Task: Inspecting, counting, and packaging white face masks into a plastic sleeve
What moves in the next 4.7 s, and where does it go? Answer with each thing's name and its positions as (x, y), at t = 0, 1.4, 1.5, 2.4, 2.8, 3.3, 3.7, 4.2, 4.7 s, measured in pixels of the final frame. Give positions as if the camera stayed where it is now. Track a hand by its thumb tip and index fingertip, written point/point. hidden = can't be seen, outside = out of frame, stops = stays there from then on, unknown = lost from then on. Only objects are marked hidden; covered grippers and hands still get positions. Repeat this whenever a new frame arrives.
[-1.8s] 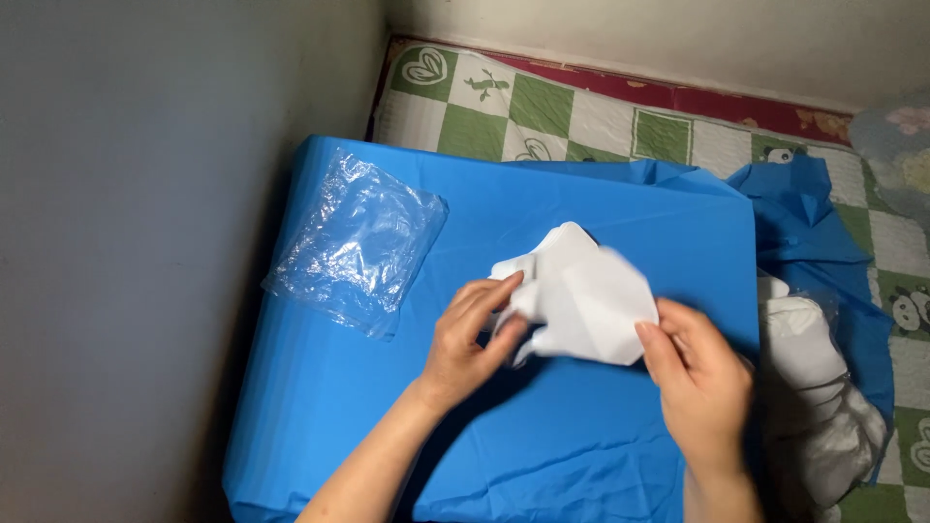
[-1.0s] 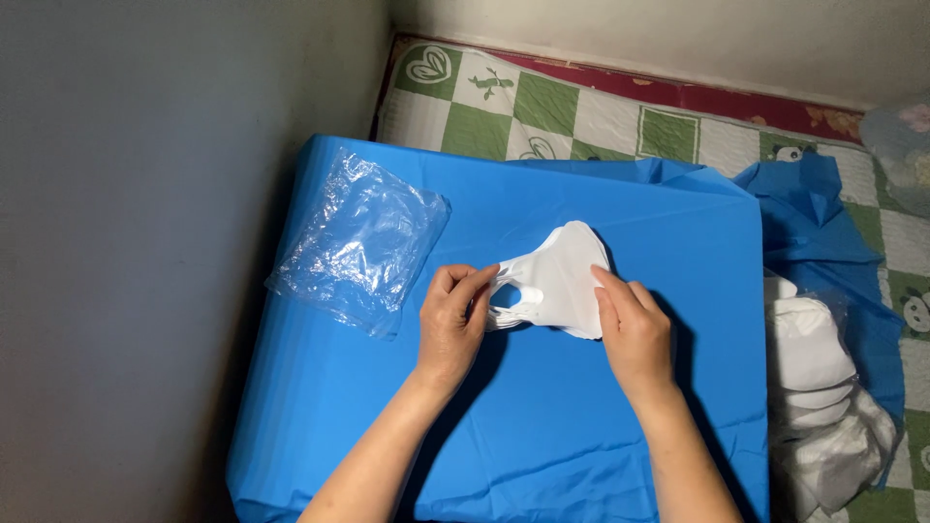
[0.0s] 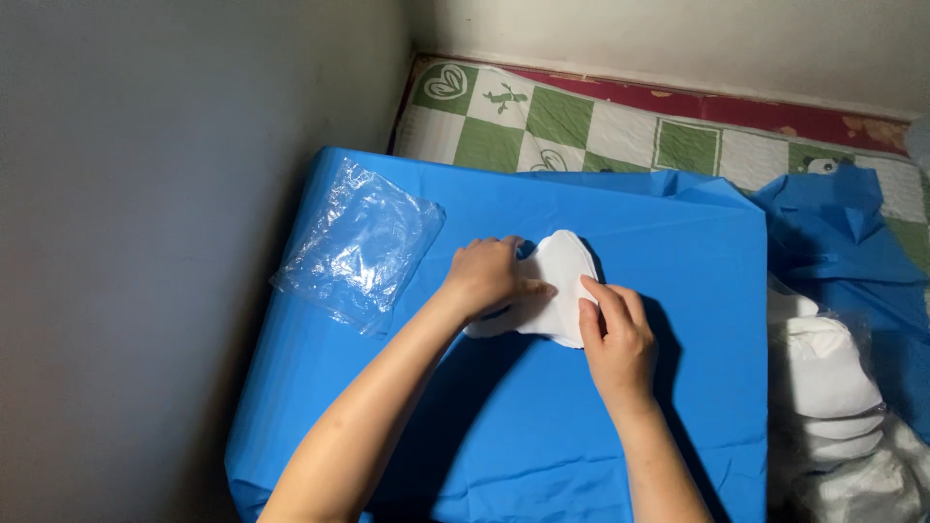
stack of white face masks: (546, 291) (526, 325) (525, 327) (524, 346) (495, 361) (488, 367) (479, 374) (486, 344) (481, 343)
clear plastic sleeve: (360, 244) (360, 244) (360, 244) (360, 244) (360, 244) (360, 244) (439, 252) (483, 239) (502, 246)
left hand: (549, 290)/(519, 247) (529, 332)/(528, 311) (528, 332)/(530, 305) (469, 398)/(477, 331) (441, 400)/(445, 344) (321, 280)/(342, 224) (405, 267)/(408, 241) (467, 270)/(467, 261) (484, 288)/(490, 276)
right hand: (583, 301)/(584, 277) (549, 352)/(572, 291) (549, 351)/(566, 296) (568, 358)/(567, 314) (544, 372)/(542, 330) (534, 375)/(540, 331) (530, 383)/(529, 334) (519, 345)/(529, 300) (511, 330)/(499, 302)

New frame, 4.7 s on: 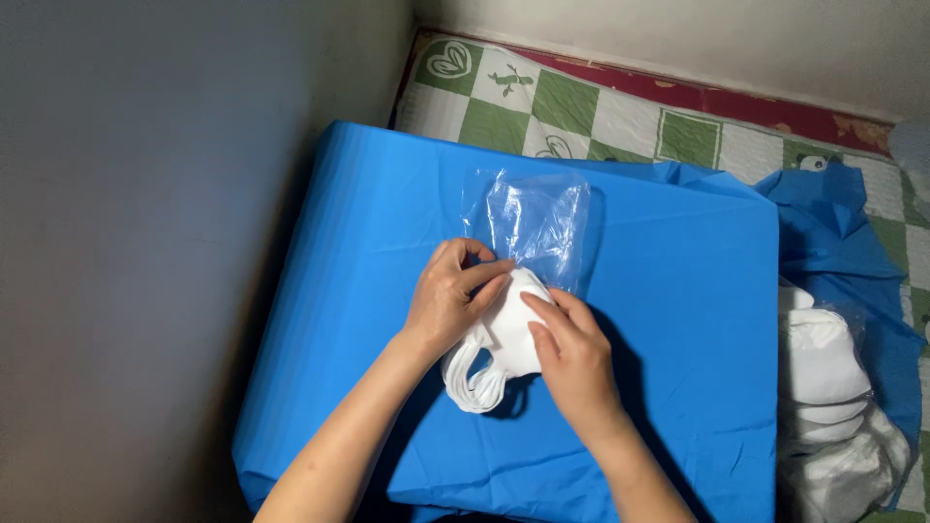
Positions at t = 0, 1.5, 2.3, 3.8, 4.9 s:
stack of white face masks: (504, 334) (513, 294) (517, 216) (528, 228) (535, 238)
clear plastic sleeve: (525, 237) (529, 239) (517, 233) (521, 245) (529, 255)
left hand: (505, 279)/(511, 267) (473, 279)/(475, 260) (481, 294)/(486, 231) (481, 279)/(488, 230) (501, 300)/(508, 260)
right hand: (531, 322)/(521, 293) (557, 308)/(514, 265) (508, 230)/(483, 193) (545, 307)/(543, 261) (565, 340)/(562, 296)

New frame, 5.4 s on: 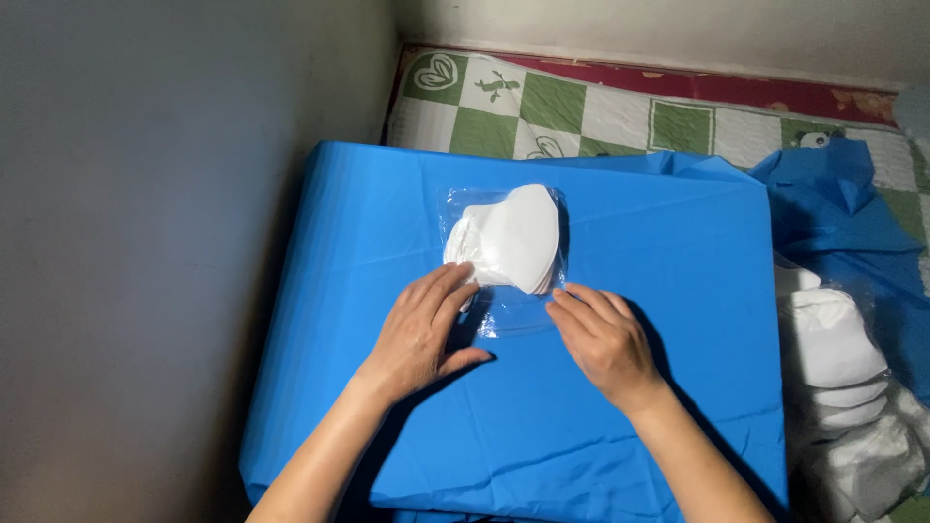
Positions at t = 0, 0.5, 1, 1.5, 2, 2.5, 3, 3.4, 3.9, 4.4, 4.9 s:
stack of white face masks: (507, 240) (511, 244) (514, 241) (538, 273) outside (903, 417) (891, 453) stops
clear plastic sleeve: (504, 257) (508, 247) (511, 242) (534, 276) outside (903, 417) (891, 453) stops
stack of white face masks: hidden hidden hidden hidden hidden hidden outside outside outside (634, 379) (514, 353)
clear plastic sleeve: hidden hidden hidden hidden hidden hidden outside outside outside (629, 377) (527, 278)
left hand: (497, 359)/(477, 280) (469, 281)/(460, 290) (472, 280)/(454, 273) (496, 308)/(496, 290) (583, 340)/(582, 286) (543, 322)/(552, 297) (548, 330)/(558, 306) (542, 332)/(553, 311) (546, 335)/(554, 315) (591, 388)/(594, 320) (456, 256)/(465, 244)
right hand: (557, 311)/(546, 304) (564, 277)/(559, 284) (559, 280)/(563, 276) (591, 277)/(622, 242) outside (883, 440)/(894, 440) outside outside outside (640, 390)/(651, 343) (526, 368)/(553, 310)

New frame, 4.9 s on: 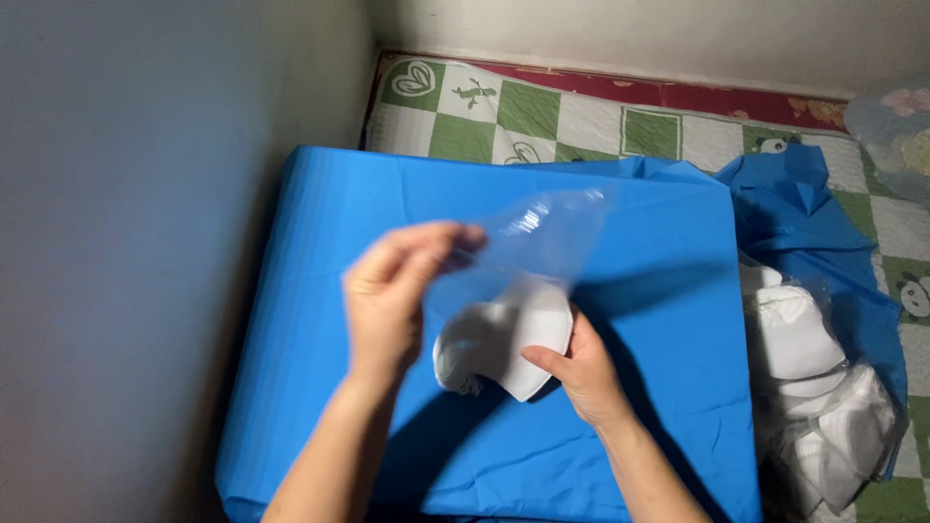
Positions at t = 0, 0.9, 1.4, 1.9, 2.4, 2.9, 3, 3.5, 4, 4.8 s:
stack of white face masks: (506, 341) (646, 266) (656, 266) stops
clear plastic sleeve: (523, 259) (467, 294) (358, 245) (342, 244) stops
white face mask: hidden hidden hidden (664, 250) (550, 261) (514, 256) (514, 257) (516, 247) stops
white face mask: hidden hidden hidden hidden hidden (675, 256) (675, 256) (675, 256) (676, 254) (571, 266)
left hand: (453, 241)/(461, 230) (483, 281)/(465, 220) (371, 236)/(332, 214) (430, 239)/(392, 208) (508, 305)/(480, 228) (455, 268)/(459, 257) (453, 264)/(457, 258) (461, 261)/(454, 250) (454, 255)/(450, 245) (476, 284)/(461, 227)
right hand: (516, 357)/(540, 301) (669, 259)/(695, 231) (680, 263)/(706, 236) (682, 262)/(712, 239) (611, 271)/(613, 256) (562, 261)/(553, 243) (564, 261)/(564, 252) (620, 271)/(619, 255) (679, 275)/(724, 248) (627, 280)/(625, 262)

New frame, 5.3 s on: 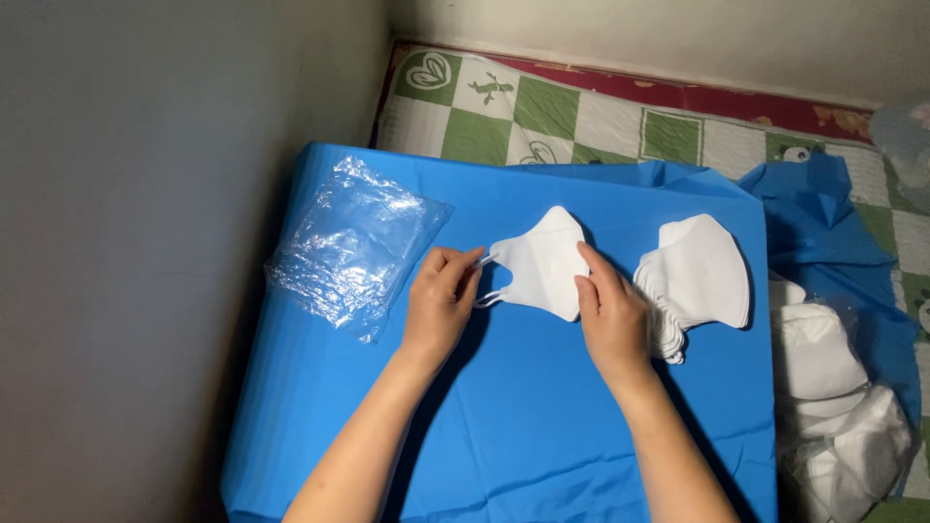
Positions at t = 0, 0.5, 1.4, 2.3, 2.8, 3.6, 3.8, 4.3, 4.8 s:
white face mask: (700, 270) (700, 270) (701, 266) (664, 266) (554, 263) stops
left hand: (479, 272)/(483, 250) (471, 272)/(478, 263) (484, 269)/(472, 247) (506, 283)/(483, 231) (479, 271)/(480, 243) (472, 268)/(478, 257) (480, 271)/(474, 255) (467, 261)/(465, 246) (462, 262)/(464, 249)
right hand: (580, 271)/(580, 240) (579, 277)/(575, 262) (696, 293)/(753, 263) (699, 297)/(712, 279) (590, 279)/(599, 243) (581, 282)/(572, 259) (600, 289)/(607, 252) (692, 294)/(747, 265) (745, 290)/(753, 283)

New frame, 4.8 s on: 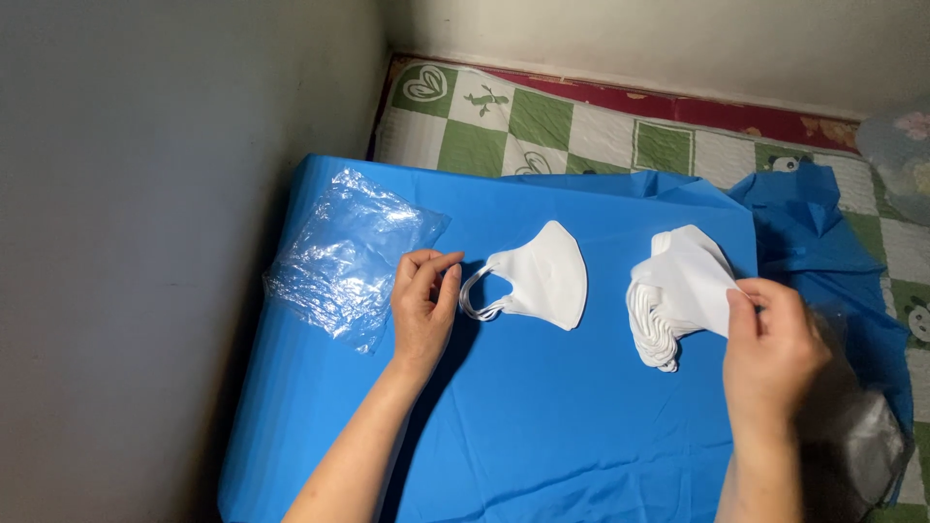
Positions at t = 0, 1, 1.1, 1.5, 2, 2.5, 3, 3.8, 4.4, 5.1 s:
white face mask: (692, 282) (547, 271) (544, 272) (544, 273) (547, 275) (547, 275) (547, 275) hidden hidden hidden
white face mask: hidden (695, 277) (695, 277) (695, 277) (695, 277) (697, 275) (691, 277) (558, 274) (547, 272) (548, 274)
left hand: (459, 270)/(461, 257) (481, 286)/(485, 259) (478, 285)/(486, 262) (483, 282)/(480, 263) (482, 280)/(472, 256) (482, 279)/(472, 257) (485, 284)/(472, 252) (483, 281)/(484, 246) (478, 278)/(485, 266) (485, 276)/(475, 253)
right hand: (737, 297)/(745, 290) (581, 279)/(576, 251) (581, 282)/(571, 256) (586, 285)/(582, 259) (695, 301)/(752, 267) (698, 303)/(747, 275) (715, 300)/(725, 284) (604, 286)/(607, 255) (586, 285)/(574, 261) (703, 305)/(764, 268)

